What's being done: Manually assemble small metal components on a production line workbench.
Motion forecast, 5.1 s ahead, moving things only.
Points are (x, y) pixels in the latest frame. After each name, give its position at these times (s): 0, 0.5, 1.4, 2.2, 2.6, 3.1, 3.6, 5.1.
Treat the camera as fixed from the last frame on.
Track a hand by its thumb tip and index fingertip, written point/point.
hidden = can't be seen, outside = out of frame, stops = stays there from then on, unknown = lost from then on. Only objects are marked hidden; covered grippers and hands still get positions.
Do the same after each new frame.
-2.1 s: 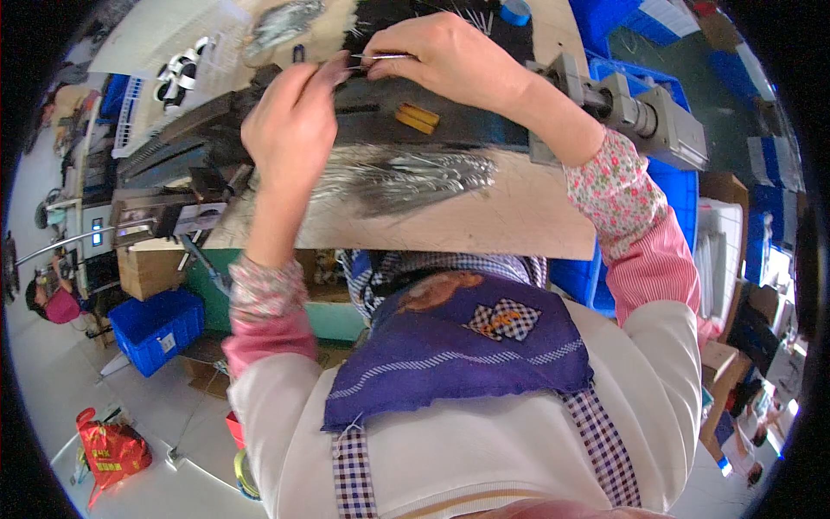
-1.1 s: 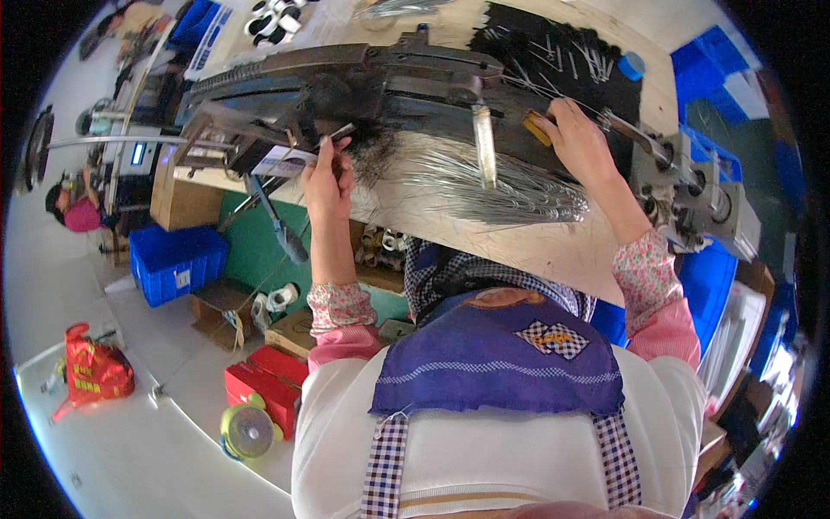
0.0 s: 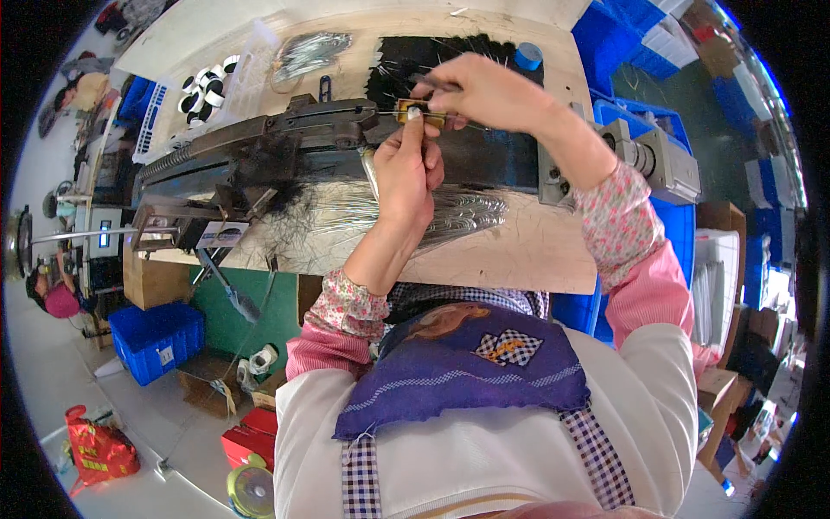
small yellow channel-shaped holder: (421, 114) (412, 113) (409, 112) (409, 121) (405, 114) (398, 109) (468, 160) (469, 172)
flat grey metal plate: (436, 83) (426, 85) (417, 105) (410, 106) (400, 77) (449, 166) (476, 226) (452, 128)
silver clamp lever: (371, 171) (371, 171) (371, 171) (371, 171) (371, 171) (371, 171) (371, 171) (322, 145)
left hand: (413, 117)/(433, 134) (358, 113)/(439, 104) (352, 113)/(418, 112) (345, 123)/(410, 105) (342, 125)/(400, 116) (352, 110)/(398, 113) (437, 177)/(452, 157) (272, 156)/(296, 156)
right hand: (435, 104)/(424, 96) (463, 106)/(432, 85) (449, 108)/(435, 98) (440, 107)/(430, 97) (426, 87)/(414, 74) (436, 120)/(428, 100) (498, 225)/(487, 212) (478, 133)/(465, 120)

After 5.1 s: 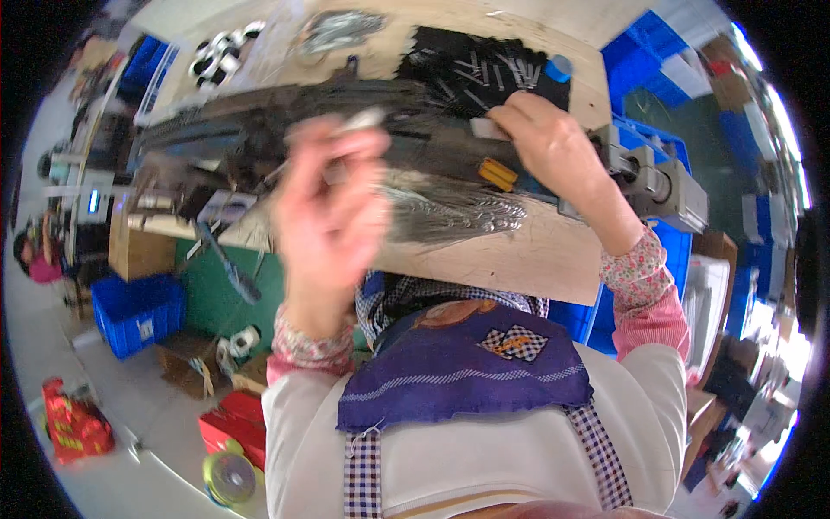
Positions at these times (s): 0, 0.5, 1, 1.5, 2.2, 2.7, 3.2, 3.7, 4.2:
small yellow channel-shaped holder: (498, 174) (498, 174) (498, 174) (498, 174) (512, 198) (548, 108) (463, 103) (433, 100) (450, 111)
flat grey metal plate: (488, 127) (514, 111) (437, 92) (436, 98) hidden hidden (476, 64) (442, 111) (462, 102)
silver clamp lever: (359, 123) (318, 156) (318, 156) (405, 168) (414, 158) stops
hairpin-shaped brush wire: hidden (504, 131) (431, 92) (420, 95) (478, 111) stops
left hand: (304, 126)/(334, 130) (511, 142)/(494, 143) (394, 167)/(417, 175) (439, 167)/(439, 173) (293, 176)/(312, 180) (457, 111)/(468, 126) (447, 103)/(461, 126) (389, 101)/(465, 91) (386, 104)/(459, 98)
right hand: (512, 137)/(503, 122) (520, 120)/(516, 100) (428, 101)/(431, 84) (430, 108)/(427, 99) (518, 179)/(531, 173) (557, 97)/(564, 90) (469, 89)/(457, 82) (475, 122)/(452, 103) (492, 105)/(480, 97)

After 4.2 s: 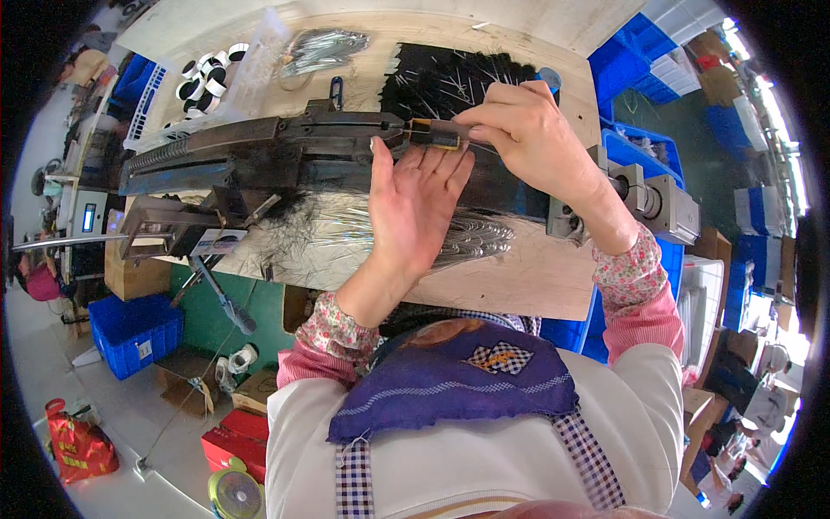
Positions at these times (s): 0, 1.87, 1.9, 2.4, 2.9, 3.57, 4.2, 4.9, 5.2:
small yellow channel-shaped holder: (436, 138) (439, 220) stops
flat grey metal plate: (447, 130) (496, 244) (501, 239) (544, 281) (480, 165) (500, 133) (409, 121) (435, 230) (453, 224)
silver clamp lever: (399, 198) (399, 198) (399, 198) (399, 198) (367, 159) (397, 204) stops
blue-handled machine lever: (239, 317) (191, 320) (188, 322) (230, 332) (230, 332) (230, 332) (230, 332) (208, 295) (224, 296)
hairpin-shaped brush wire: hidden hidden hidden (524, 292) (318, 174) (488, 153) (394, 126) (454, 138) (454, 138)
left hand: (371, 136)/(445, 125) (212, 312)/(173, 311) (200, 322)/(164, 323) (488, 295)/(488, 259) (356, 187)/(387, 191) (479, 161)/(471, 162) (325, 183)/(371, 200) (247, 269)/(202, 269) (252, 290)/(222, 285)
right hand: (478, 131)/(465, 124) (483, 241)/(483, 229) (488, 238)/(488, 226) (525, 262)/(522, 243) (510, 167)/(503, 154) (503, 149)/(508, 130) (411, 131)/(410, 113) (450, 219)/(450, 214) (465, 220)/(466, 214)

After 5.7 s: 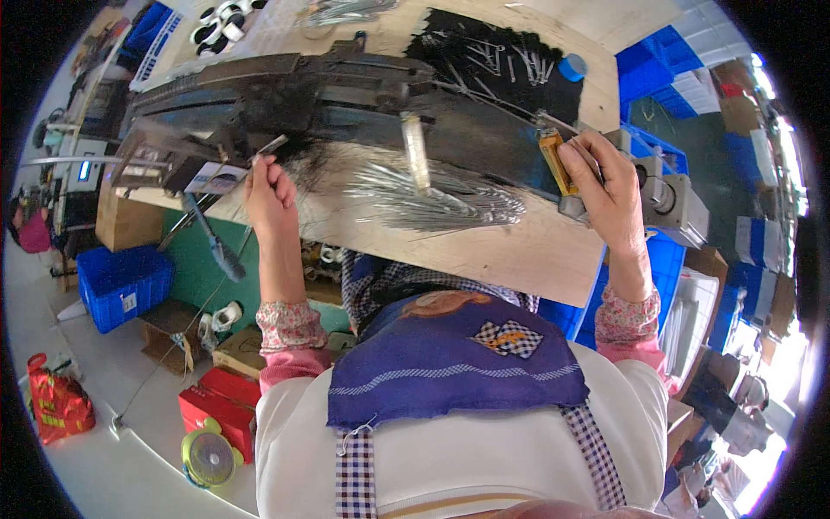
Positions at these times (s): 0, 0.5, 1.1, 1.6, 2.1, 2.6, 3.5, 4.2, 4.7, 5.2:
small yellow channel-shaped holder: (558, 161) (602, 134) (476, 94) (457, 89) (461, 95) (461, 89) (453, 88) (483, 139) (473, 156) (473, 156)
flat grey metal plate: (586, 158) (639, 129) (493, 54) (480, 70) (467, 88) (490, 59) (465, 85) (507, 164) (526, 210) (533, 232)
blue-handled machine lever: (227, 259) (227, 259) (227, 259) (227, 259) (227, 259) (227, 259) (227, 259) (227, 259) (178, 277) (219, 264)
left hand: (255, 158)/(271, 159) (491, 107)/(497, 130) (460, 93)/(481, 112) (398, 86)/(476, 89) (402, 85)/(470, 87) (392, 83)/(468, 95) (389, 83)/(439, 108) (468, 132)/(485, 138) (192, 274)/(154, 272) (477, 252)/(478, 237)
right hand: (563, 154)/(572, 158) (613, 119)/(609, 114) (488, 78)/(474, 70) (487, 128)/(458, 91) (499, 99)/(483, 86) (516, 69)/(507, 55) (493, 106)/(488, 82) (493, 231)/(479, 216) (521, 222)/(517, 205) (519, 221)/(523, 202)

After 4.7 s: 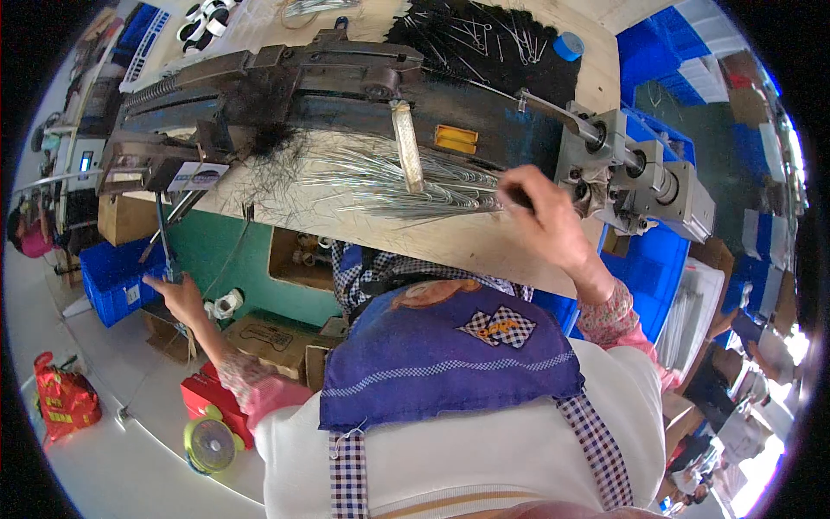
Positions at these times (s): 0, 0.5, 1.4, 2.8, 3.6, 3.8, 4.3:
flat grey metal plate: (516, 196) (510, 224) hidden hidden (473, 77) (475, 56) (435, 67)
silver clamp lever: (407, 147) (407, 147) (297, 122) (280, 116) (280, 116) (301, 114) (363, 113)
blue-handled machine lever: (172, 270) (203, 247) stops
hairpin-shaped brush wire: (471, 80) (471, 80) (469, 34) hidden hidden hidden hidden
hairpin-shaped brush wire: hidden (473, 237) (223, 130) (440, 167) (470, 78) (444, 43) (412, 57)
left hand: (186, 266)/(149, 267) (454, 243)/(459, 226) (239, 160)/(248, 141) (416, 164)/(424, 166) (444, 71)/(437, 68) (397, 48)/(412, 35) (351, 91)/(401, 112)
right hand: (511, 208)/(506, 190) (495, 212)/(497, 191) (492, 51)/(506, 50) (623, 383)/(616, 392) (479, 85)/(491, 80) (458, 67)/(461, 53) (425, 77)/(427, 66)

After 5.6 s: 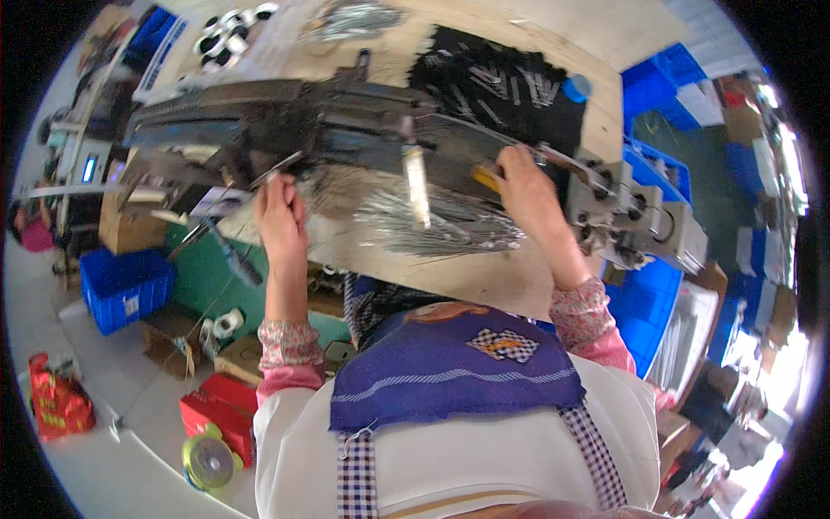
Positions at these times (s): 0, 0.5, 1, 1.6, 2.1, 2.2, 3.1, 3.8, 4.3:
small yellow channel-shaped holder: (488, 178) (497, 210) (472, 127) (473, 120) (469, 128) (468, 125) (469, 122) (467, 119) (479, 140)
left hand: (278, 173)/(297, 176) (504, 136)/(508, 161) (476, 129)/(491, 150) (423, 102)/(497, 112) (405, 123)/(478, 120) (407, 121)/(478, 120) (407, 116)/(477, 114) (399, 112)/(460, 127) (450, 131)/(467, 136)
right hand: (503, 173)/(507, 164) (509, 196)/(510, 188) (505, 122)/(501, 115) (522, 100)/(512, 70) (501, 121)/(497, 113) (496, 119)/(493, 113) (505, 116)/(504, 109) (507, 130)/(513, 111) (520, 198)/(519, 175)

